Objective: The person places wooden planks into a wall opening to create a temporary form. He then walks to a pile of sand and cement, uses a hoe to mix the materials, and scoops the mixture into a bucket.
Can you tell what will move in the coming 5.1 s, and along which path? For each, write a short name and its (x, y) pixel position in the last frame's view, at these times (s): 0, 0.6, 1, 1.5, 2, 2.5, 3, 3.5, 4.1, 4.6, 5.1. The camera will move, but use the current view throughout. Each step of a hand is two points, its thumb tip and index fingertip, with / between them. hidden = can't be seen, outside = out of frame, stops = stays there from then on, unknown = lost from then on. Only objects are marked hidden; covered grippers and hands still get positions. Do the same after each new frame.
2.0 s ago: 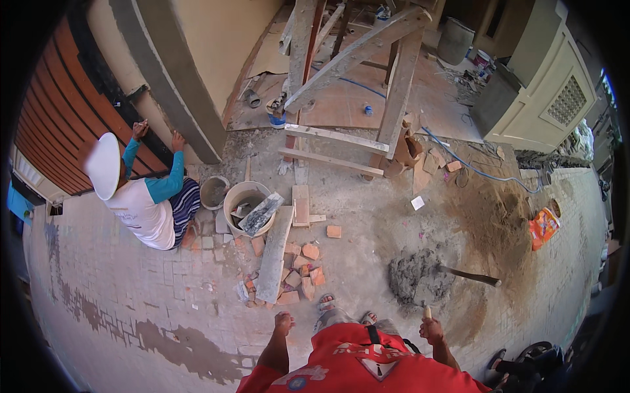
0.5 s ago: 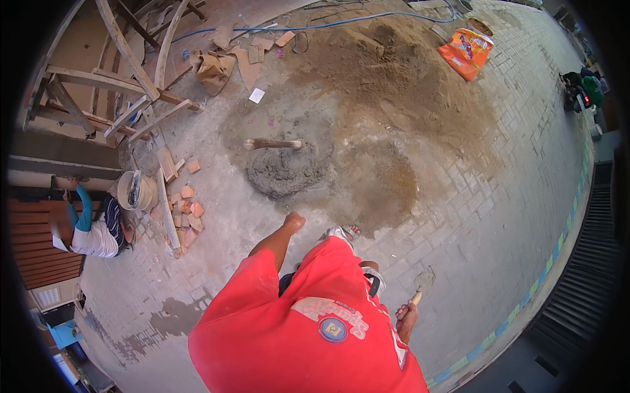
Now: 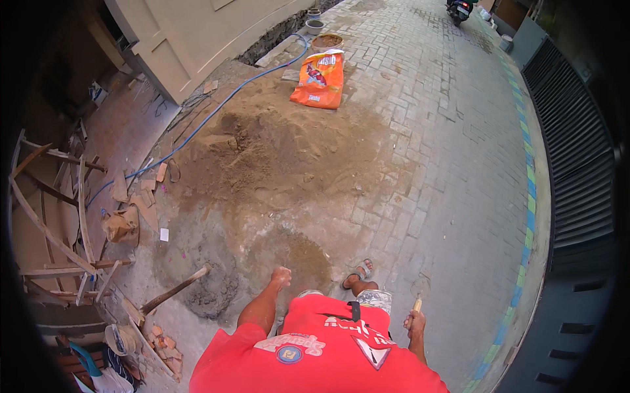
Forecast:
trowel with wooden handle: (419, 297) (450, 165) (451, 125) (416, 37) (406, 34) (376, 6) outside (342, 1) outside outside (340, 1)
small white cement-stained bucket: (314, 27) (314, 27) (314, 27) (314, 27) (314, 27) (314, 27) (314, 27) (314, 27) (315, 23) (328, 5) (395, 30)
left hand: (290, 268)/(291, 269) (342, 188)/(342, 191) (352, 83)/(353, 85) (365, 89)/(366, 91) (333, 11)/(333, 13) (337, 26)/(337, 28) (328, 19)/(329, 21) (331, 29)/(333, 34) (321, 24)/(320, 27) (335, 7)/(334, 9) (401, 28)/(406, 32)
right hand: (414, 307)/(414, 308) (451, 176)/(451, 178) (451, 130)/(452, 133) (420, 43)/(421, 45) (402, 33)/(403, 35) (380, 8)/(381, 9) outside outside outside outside outside

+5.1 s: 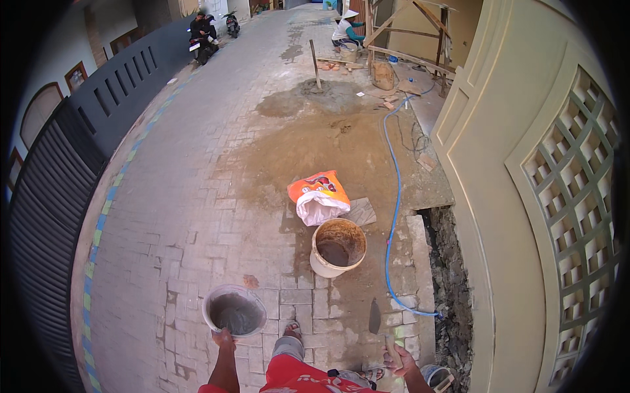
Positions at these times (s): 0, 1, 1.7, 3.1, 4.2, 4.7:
trowel with wooden handle: (380, 331) (253, 133) (253, 95) (285, 81) (241, 82) (278, 99)
small white cement-stained bucket: (234, 311) (186, 256) (181, 130) (270, 53) (293, 92) (300, 84)
left hand: (226, 332)/(216, 325) (186, 269)/(186, 274) (175, 143)/(172, 146) (260, 57)/(261, 58) (287, 96)/(289, 98) (294, 88)/(299, 90)
right hand: (400, 347)/(384, 351) (261, 124)/(252, 132) (254, 89)/(247, 93) (277, 74)/(276, 75) (238, 74)/(238, 76) (271, 90)/(274, 94)

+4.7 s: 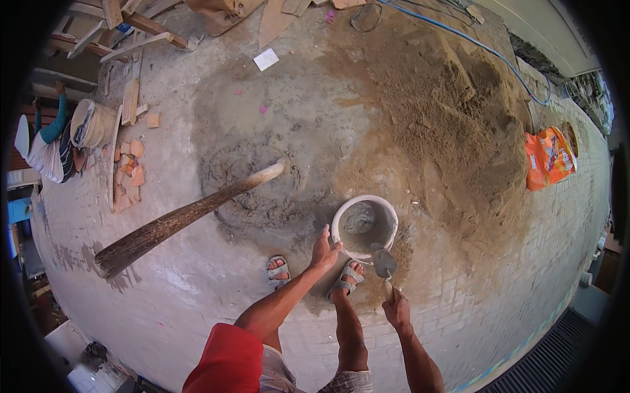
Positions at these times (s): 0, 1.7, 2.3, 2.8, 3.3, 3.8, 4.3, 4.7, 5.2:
trowel with wooden handle: (386, 272) (340, 245) stops
small white cement-stained bucket: (364, 227) (340, 234) stops
hoe with long wooden handle: (197, 209) (234, 275) (254, 256) (244, 213) (261, 270) (243, 192) (256, 268) (254, 235) (209, 189)
left hand: (342, 244)/(327, 227) (309, 367)/(302, 357) (319, 353)/(316, 348) (303, 314)/(294, 305) (319, 363)/(309, 356) (283, 280)/(275, 274) (312, 366)/(304, 360) (328, 335)/(322, 329) (254, 254)/(254, 251)
right hand: (389, 304)/(394, 290) (271, 250)/(274, 255) (290, 242)/(300, 238) (271, 188)/(272, 196) (289, 257)/(294, 257) (267, 159)/(273, 165) (292, 251)/(305, 246) (277, 242)/(285, 236) (229, 168)/(239, 167)

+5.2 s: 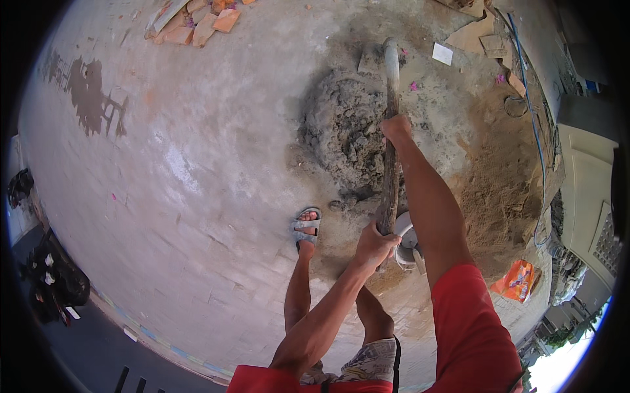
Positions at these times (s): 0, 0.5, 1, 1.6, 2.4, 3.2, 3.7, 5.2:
hoe with long wooden handle: (392, 138) (386, 208) (371, 239) (360, 126) (394, 201) (397, 131) (380, 224) (392, 205)
left hand: (401, 234)/(393, 227) (391, 313)/(383, 306) (347, 337)/(339, 331) (390, 221)/(382, 214) (409, 310)/(402, 303) (412, 230)/(405, 224) (369, 338)/(362, 330) (369, 315)/(363, 309)
right hand: (385, 121)/(390, 127) (375, 192)/(382, 193) (355, 265)/(364, 261) (352, 102)/(359, 105) (381, 192)/(383, 191) (384, 113)/(389, 119) (368, 225)/(374, 226) (378, 203)/(379, 207)

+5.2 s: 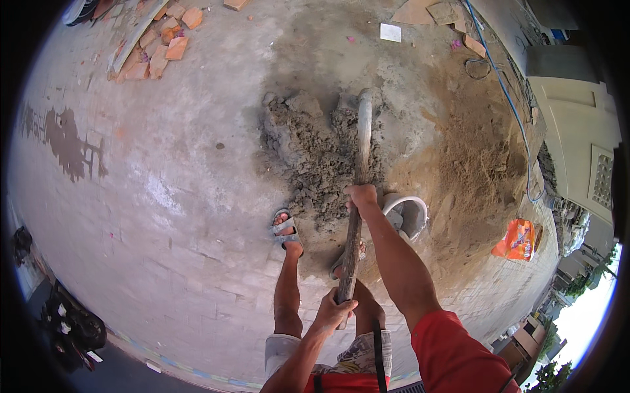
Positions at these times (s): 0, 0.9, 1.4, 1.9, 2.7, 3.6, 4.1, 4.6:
hoe with long wooden handle: (359, 192) (423, 119) (378, 194) (362, 230) (355, 206) (348, 83) (300, 88) (312, 188)
left hand: (356, 303)/(350, 298) (421, 180)/(418, 179) (369, 303)/(361, 296) (345, 335)/(336, 330) (287, 281)/(277, 265) (273, 164)/(266, 154) (301, 191)/(289, 191) (395, 292)/(386, 294)
right hand: (348, 193)/(351, 197) (405, 106)/(407, 112) (368, 194)/(366, 201) (351, 250)/(353, 248) (361, 190)/(361, 193) (347, 75)/(348, 79) (295, 80)/(297, 83) (302, 183)/(308, 182)

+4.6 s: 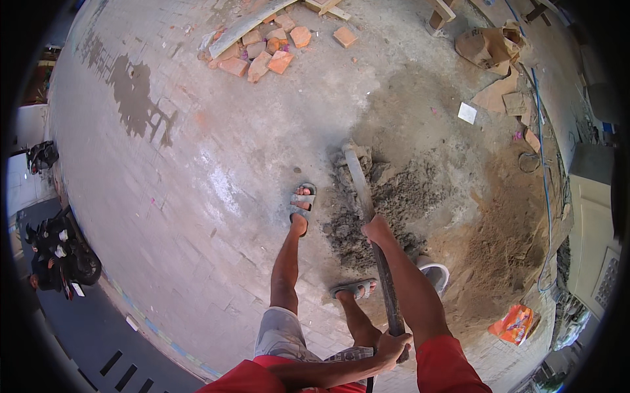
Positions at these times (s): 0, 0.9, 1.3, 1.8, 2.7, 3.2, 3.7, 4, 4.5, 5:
hoe with long wooden handle: (376, 241) (437, 239) (369, 269) (426, 249) (375, 242) (368, 263) (339, 276) (365, 256) (393, 213) (337, 267)
left hand: (411, 337)/(403, 337) (395, 358)/(389, 351) (320, 354)/(316, 351) (329, 334)/(327, 326) (302, 325)/(301, 322) (291, 336)/(288, 329) (277, 348)/(273, 343) (295, 334)/(291, 327) (356, 285)/(350, 278) (292, 354)/(288, 347)
right hand: (367, 232)/(371, 233) (425, 246)/(429, 244) (360, 272)/(361, 272) (403, 258)/(407, 258) (369, 251)/(375, 254) (358, 270)/(360, 271) (334, 274)/(338, 277) (354, 259)/(357, 261) (396, 196)/(399, 201) (329, 267)/(335, 269)

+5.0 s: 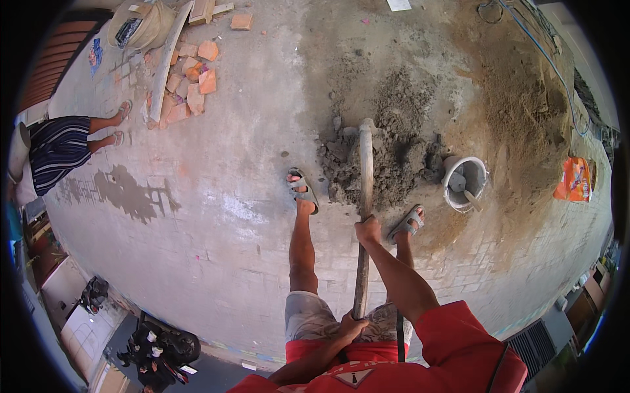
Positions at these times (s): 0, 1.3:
hoe with long wooden handle: (366, 218) (330, 220)
left hand: (369, 320)/(364, 316) (284, 318)/(277, 308)
right hand: (359, 222)/(367, 221) (321, 225)/(325, 227)

